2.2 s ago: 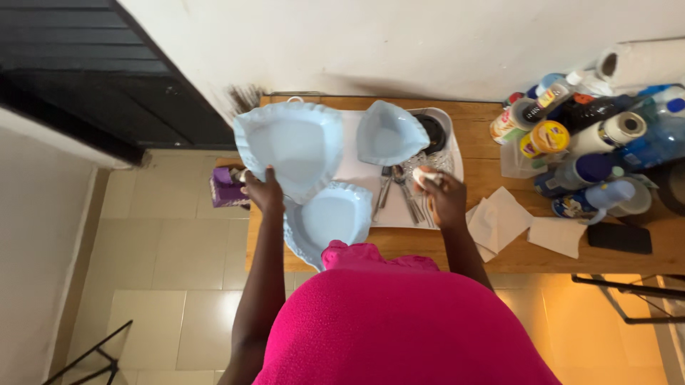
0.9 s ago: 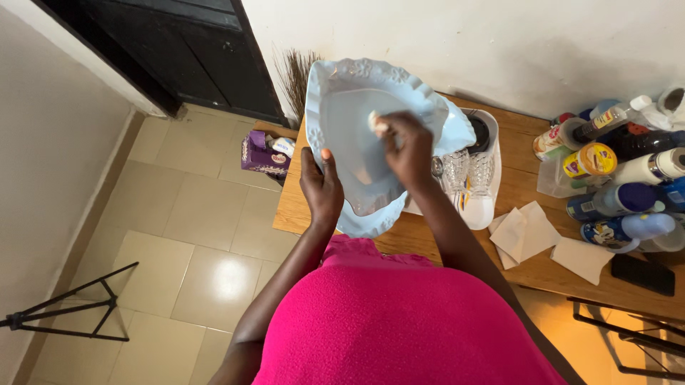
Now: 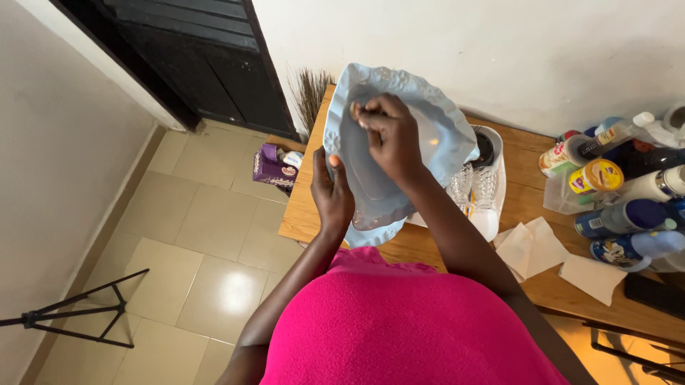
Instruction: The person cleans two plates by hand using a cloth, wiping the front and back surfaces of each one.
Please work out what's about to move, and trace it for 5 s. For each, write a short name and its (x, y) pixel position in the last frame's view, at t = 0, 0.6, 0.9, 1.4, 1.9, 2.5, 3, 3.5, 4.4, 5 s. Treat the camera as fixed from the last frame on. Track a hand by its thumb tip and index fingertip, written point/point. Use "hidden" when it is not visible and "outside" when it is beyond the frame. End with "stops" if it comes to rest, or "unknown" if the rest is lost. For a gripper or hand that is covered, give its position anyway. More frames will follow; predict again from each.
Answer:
large light blue scalloped plate: (394, 144) (380, 133) (388, 151) (391, 141) (382, 146) (358, 137) (342, 124) (356, 125) (362, 130) (399, 145)
small white wiping cloth: (355, 110) (347, 168) (356, 108) (340, 135) (358, 98) (407, 110) (368, 157) (344, 183) (409, 110) (358, 101)
left hand: (337, 156)/(335, 147) (319, 154)/(315, 141) (331, 158)/(338, 161) (324, 159)/(326, 150) (329, 154)/(335, 156) (306, 158)/(296, 147) (286, 155)/(294, 144) (299, 155)/(309, 154) (303, 150)/(314, 151) (332, 154)/(340, 145)
right hand: (367, 118)/(361, 114) (353, 176)/(349, 172) (361, 112)/(358, 117) (357, 137)/(346, 138) (367, 103)/(363, 104) (410, 113)/(408, 111) (376, 165)/(366, 158) (347, 188)/(351, 188) (416, 117)/(409, 110) (367, 105)/(364, 110)

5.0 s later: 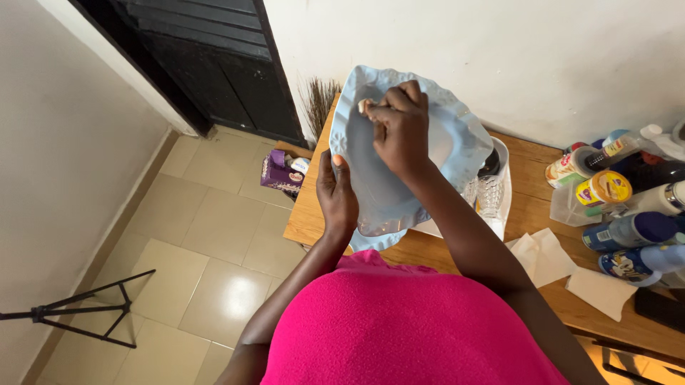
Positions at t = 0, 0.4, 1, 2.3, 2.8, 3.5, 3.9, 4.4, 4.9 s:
large light blue scalloped plate: (405, 150) (395, 139) (387, 133) (394, 148) (385, 134) (396, 144) (392, 133) (403, 151) (396, 136)
small white wiping cloth: (366, 106) (355, 165) (393, 160) (405, 112) (363, 186) (376, 132) (362, 172) (394, 106) (362, 173)
left hand: (339, 156)/(347, 148) (333, 152)/(340, 148) (325, 152)/(317, 139) (337, 154)/(344, 143) (324, 152)/(325, 142) (334, 155)/(337, 141) (330, 152)/(319, 138) (347, 157)/(357, 159) (333, 151)/(341, 149)
right hand: (375, 110)/(372, 115) (366, 170)/(359, 169) (405, 171)/(395, 166) (416, 116)/(410, 112) (370, 194)/(366, 188) (396, 135)/(383, 132) (367, 181)/(360, 171) (405, 113)/(397, 108) (370, 184)/(363, 176)

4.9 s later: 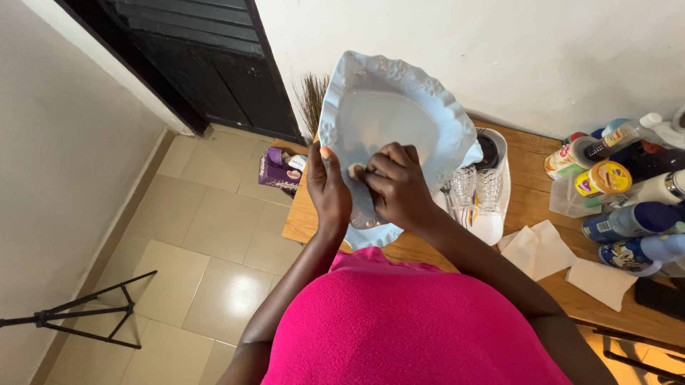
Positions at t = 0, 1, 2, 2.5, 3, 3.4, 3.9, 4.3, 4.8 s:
large light blue scalloped plate: (390, 132) (379, 135) (378, 129) (386, 139) (399, 147) (376, 131) (375, 136) stops
small white wiping cloth: (355, 170) (422, 118) (407, 154) (416, 109) (360, 123) (355, 182) (414, 117) (369, 138) (393, 132)
left hand: (326, 148)/(335, 146) (324, 151)/(320, 136) (319, 144)/(313, 132) (330, 150)/(341, 145) (337, 155)/(345, 155) (316, 147)/(325, 143) (321, 149)/(316, 136) stops
right hand: (364, 181)/(357, 173) (429, 126)/(424, 119) (417, 162)/(407, 158) (426, 116)/(420, 110) (376, 131)/(364, 123) (365, 193)/(357, 183) (417, 128)/(414, 120) (378, 146)/(374, 138) (397, 144)/(394, 135)

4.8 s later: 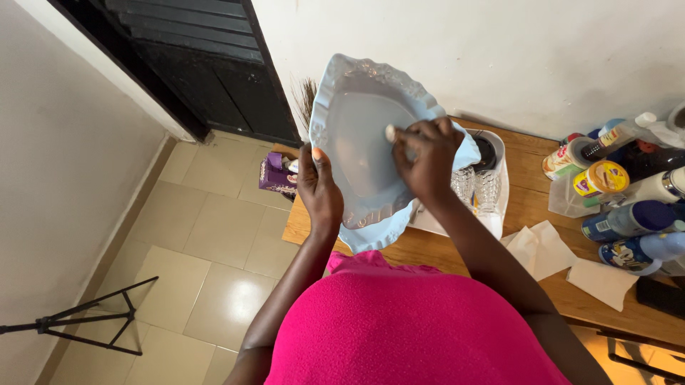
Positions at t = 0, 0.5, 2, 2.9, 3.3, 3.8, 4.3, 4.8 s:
large light blue scalloped plate: (374, 139) (376, 140) (367, 133) (385, 140) (378, 129) (384, 129) (401, 155) (403, 151)
small white wiping cloth: (391, 133) (358, 136) (365, 174) (344, 121) (343, 171) (343, 187) (347, 105) (328, 145)
left hand: (317, 150)/(314, 138) (318, 155)/(313, 142) (305, 150)/(315, 143) (321, 147)/(329, 159) (314, 147)/(319, 137) (310, 153)/(324, 141) (339, 155)/(351, 146) (335, 159)/(350, 147)
right hand: (395, 145)/(391, 135) (368, 144)/(365, 136) (369, 184)/(366, 176) (352, 128)/(346, 123) (351, 180)/(351, 177) (357, 196)/(347, 187) (357, 109)/(352, 105) (345, 160)/(331, 142)

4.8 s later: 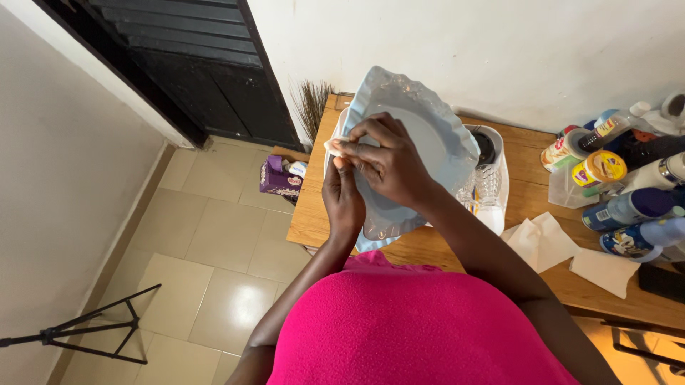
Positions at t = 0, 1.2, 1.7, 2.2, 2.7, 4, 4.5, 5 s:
large light blue scalloped plate: (407, 150) (403, 164) (407, 157) (408, 163) (411, 165) (403, 158) stops
small white wiping cloth: (333, 147) (361, 85) (359, 103) (373, 84) (386, 80) (380, 95) (401, 69) (388, 62)
right hand: (351, 160)/(336, 144) (373, 95)/(369, 82) (374, 116)/(367, 102) (388, 93)/(385, 81) (394, 96)/(392, 80) (383, 110)/(386, 102) (400, 78)/(407, 79) (393, 75)/(400, 69)

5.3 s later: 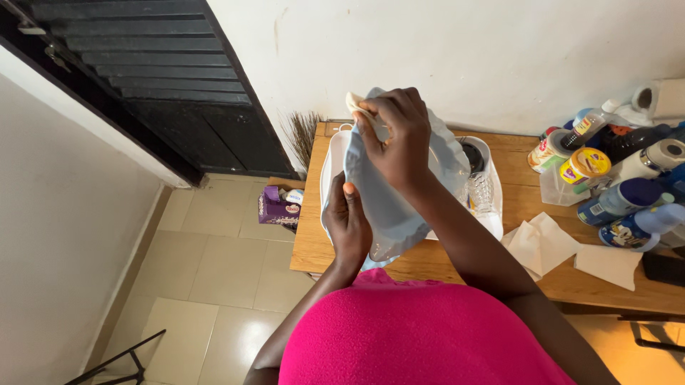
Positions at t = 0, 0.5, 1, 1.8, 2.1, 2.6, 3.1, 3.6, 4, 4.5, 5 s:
large light blue scalloped plate: (402, 174) (412, 180) (418, 181) (415, 180) (418, 181) (416, 177) (415, 175) (406, 165) (385, 152) (394, 154) (386, 154)
small white wiping cloth: (354, 103) (399, 85) (411, 90) (407, 104) (414, 99) (402, 101) (397, 95) (371, 132) (351, 192) (345, 151) (336, 181)
left hand: (351, 183)/(357, 171) (359, 187)/(366, 176) (365, 186)/(371, 174) (360, 184)/(365, 171) (364, 187)/(373, 173) (361, 183)/(370, 172) (360, 185)/(361, 170) (348, 185)/(351, 170) (321, 180)/(326, 156) (328, 188)/(330, 160) (315, 191)/(322, 160)
right hand: (362, 115)/(368, 110) (408, 92)/(409, 92) (416, 103)/(416, 97) (405, 115)/(411, 114) (410, 110)/(418, 106) (400, 113)/(405, 97) (404, 106)/(402, 91) (386, 142)/(379, 133) (362, 199)/(356, 193) (363, 160)/(353, 154) (346, 192)/(340, 187)

